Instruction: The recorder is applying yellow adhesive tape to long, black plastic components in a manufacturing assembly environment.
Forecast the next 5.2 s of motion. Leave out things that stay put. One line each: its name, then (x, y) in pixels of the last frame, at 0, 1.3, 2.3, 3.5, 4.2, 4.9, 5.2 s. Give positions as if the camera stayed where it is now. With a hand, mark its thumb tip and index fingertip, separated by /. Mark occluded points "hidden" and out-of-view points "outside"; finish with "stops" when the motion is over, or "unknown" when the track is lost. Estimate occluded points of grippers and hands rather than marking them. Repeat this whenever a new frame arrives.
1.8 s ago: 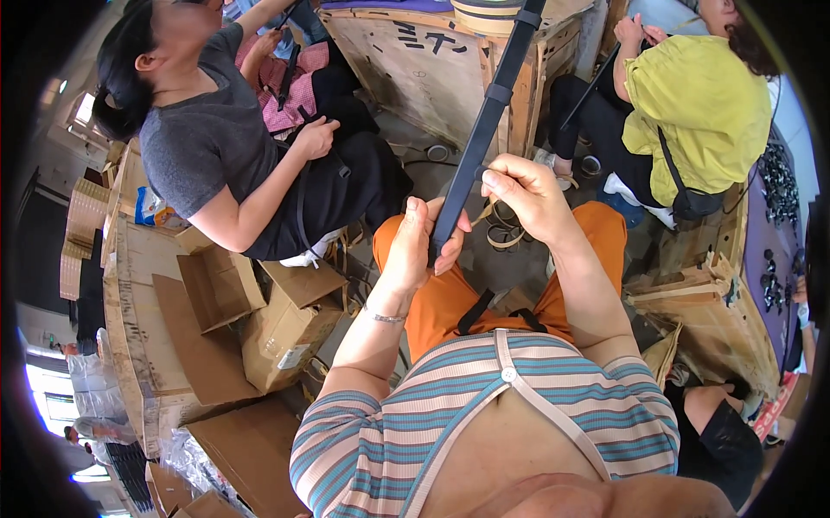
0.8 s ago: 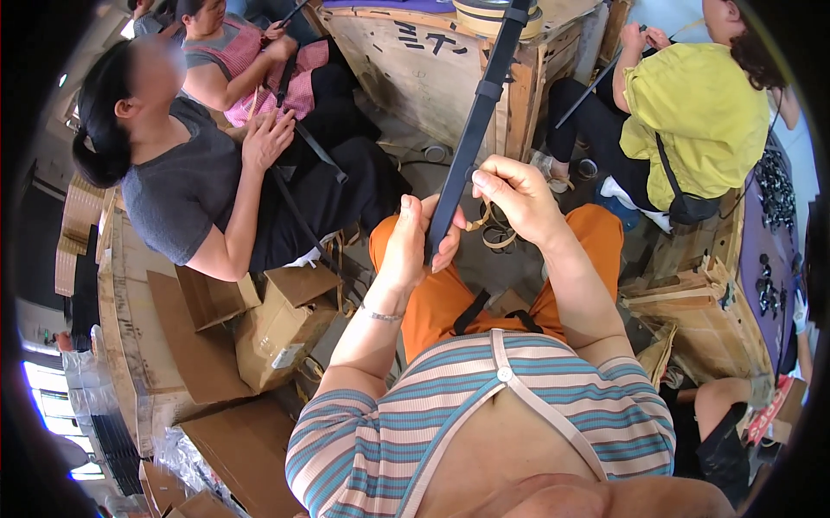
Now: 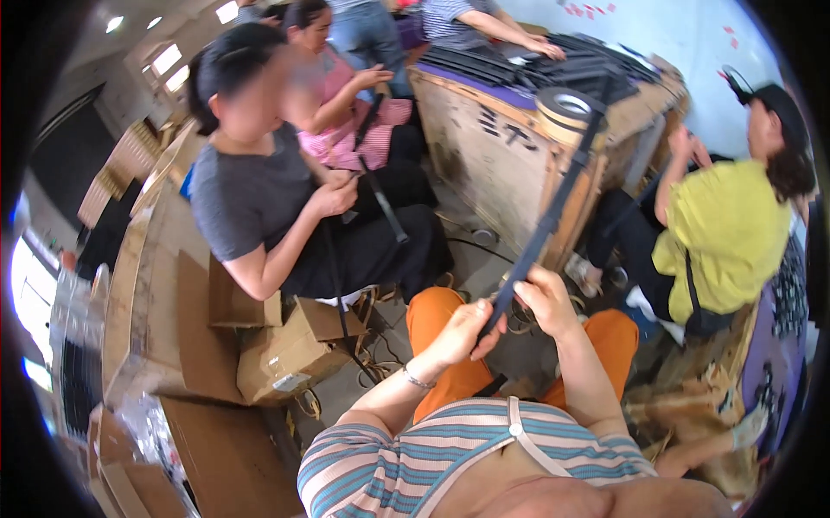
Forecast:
long black plastic bar: (555, 210) (542, 228) (512, 221) (545, 246) (568, 218) (511, 216) (506, 215)
black foam tape strip with yellow backing: (521, 300) (505, 336) (521, 311) (508, 320) (522, 324) (501, 296) (495, 304)
left hand: (483, 298)/(502, 328) (501, 347)/(486, 334) (474, 303)/(485, 312) (479, 333)/(491, 352) (492, 326)/(504, 349) (469, 293)/(477, 311) (464, 292)/(470, 311)
right hand: (517, 286)/(510, 287) (502, 330)/(507, 333) (533, 316)/(537, 325) (505, 326)/(502, 323) (525, 281)/(525, 273) (496, 298)/(500, 299) (489, 309)/(507, 316)

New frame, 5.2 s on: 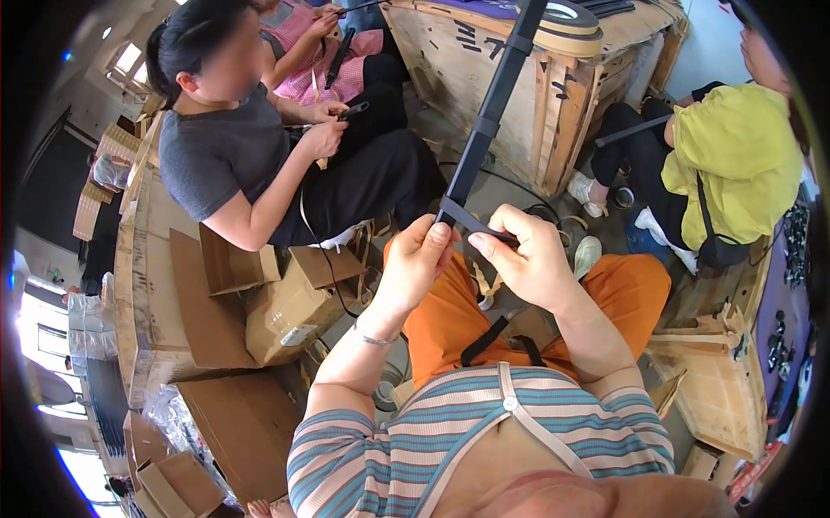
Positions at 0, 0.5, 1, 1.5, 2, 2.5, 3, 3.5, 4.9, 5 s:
long black plastic bar: (486, 127) (486, 127) (476, 131) (474, 123) (528, 126) (509, 117) (481, 94) (474, 81) outside outside
black foam tape strip with yellow backing: (482, 231) (488, 222) (484, 221) (475, 212) (463, 210) (478, 177) (670, 233) (686, 175) (530, 172) (530, 170)
left hand: (445, 220)/(456, 241) (441, 217)/(456, 243) (438, 207)/(450, 253) (436, 199)/(456, 244) (459, 205)/(467, 276) (475, 197)/(472, 253) (449, 163)/(472, 194) (446, 113)/(471, 132) outside outside
right hand: (476, 237)/(499, 244) (481, 227)/(514, 240) (480, 223)/(480, 200) (473, 213)/(474, 212) (483, 219)/(469, 218) (498, 204)/(483, 200) (729, 353)/(701, 316) (704, 235)/(703, 238) (530, 193)/(522, 188) (527, 193)/(520, 186)

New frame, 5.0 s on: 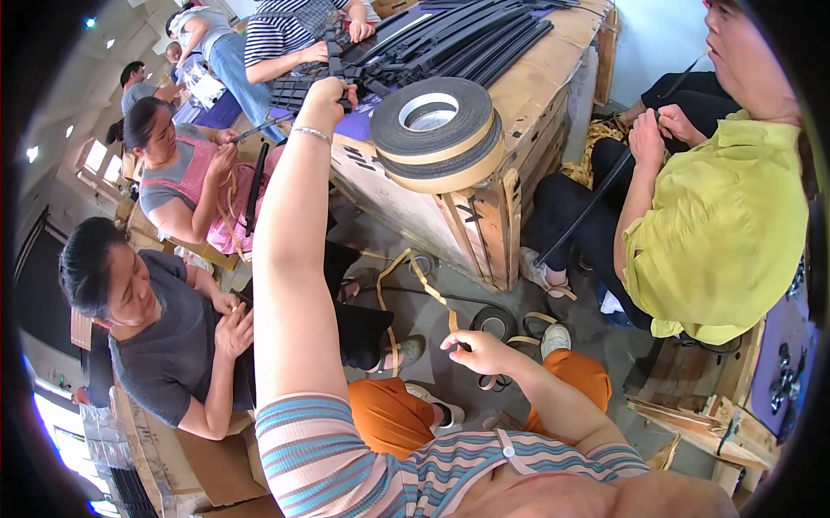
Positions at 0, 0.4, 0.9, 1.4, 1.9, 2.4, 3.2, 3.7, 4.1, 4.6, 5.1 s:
long black plastic bar: hidden hidden hidden (422, 27) (411, 24) (301, 205) (359, 411) (324, 414) (307, 402) (264, 420) (294, 394)
black foam tape strip with yellow backing: (453, 324) (454, 329) (454, 327) (439, 330) (460, 319) (468, 339) outside (414, 470) (413, 463) (444, 394) (424, 416)
left hand: (348, 84)/(351, 81) (371, 76)/(362, 79) (423, 70)/(417, 64) (383, 46)/(380, 45) (375, 31)/(381, 37) (353, 360)/(371, 324) (354, 453)/(383, 444) (367, 454)/(364, 445) (349, 430)/(349, 426) (321, 453)/(317, 445) (337, 425)/(335, 411)
right hand: (452, 355)/(444, 346) (453, 354)/(447, 347) (448, 355)/(442, 348) (436, 361)/(429, 354) (449, 348)/(445, 341) (462, 370)/(459, 364) outside (427, 478)/(419, 469) (434, 463)/(409, 461) (458, 409)/(460, 409) (436, 425)/(429, 407)

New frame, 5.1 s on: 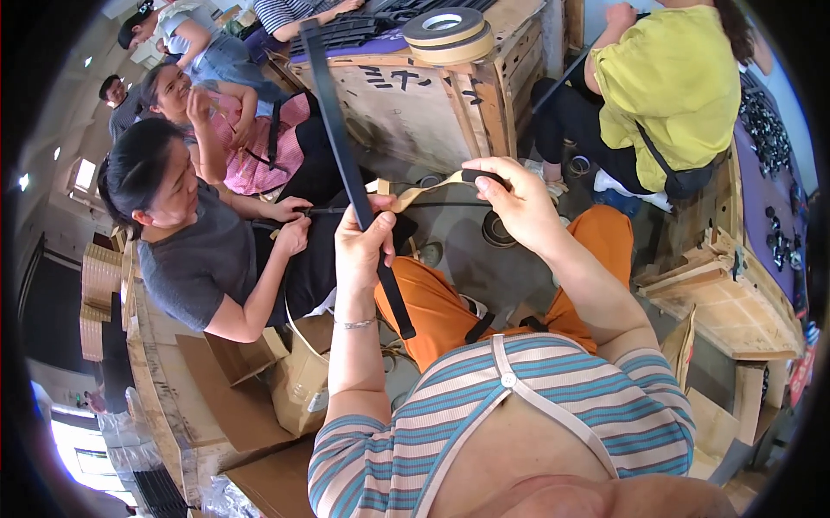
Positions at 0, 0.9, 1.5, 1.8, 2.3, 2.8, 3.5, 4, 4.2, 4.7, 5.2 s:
long black plastic bar: (354, 184) (409, 224) (417, 229) (423, 232) (425, 232) (426, 237) (416, 245) (415, 249) (417, 249) (379, 257) (378, 264)
black foam tape strip with yellow backing: (467, 176) (447, 211) (455, 218) (460, 217) (459, 212) (443, 214) (445, 211) (448, 206) (447, 207) (442, 226) (443, 224)
left hand: (391, 212)/(389, 201) (402, 244)/(423, 260) unknown
right hand: (478, 180)/(469, 168) (463, 203)/(482, 209) (445, 202)/(452, 212) (449, 198)/(455, 208) (450, 194)/(457, 206) (443, 194)/(444, 203) (443, 206)/(456, 213) (442, 206)/(454, 211) (442, 205)/(452, 209) (454, 228)/(468, 228) (454, 227)/(470, 230)

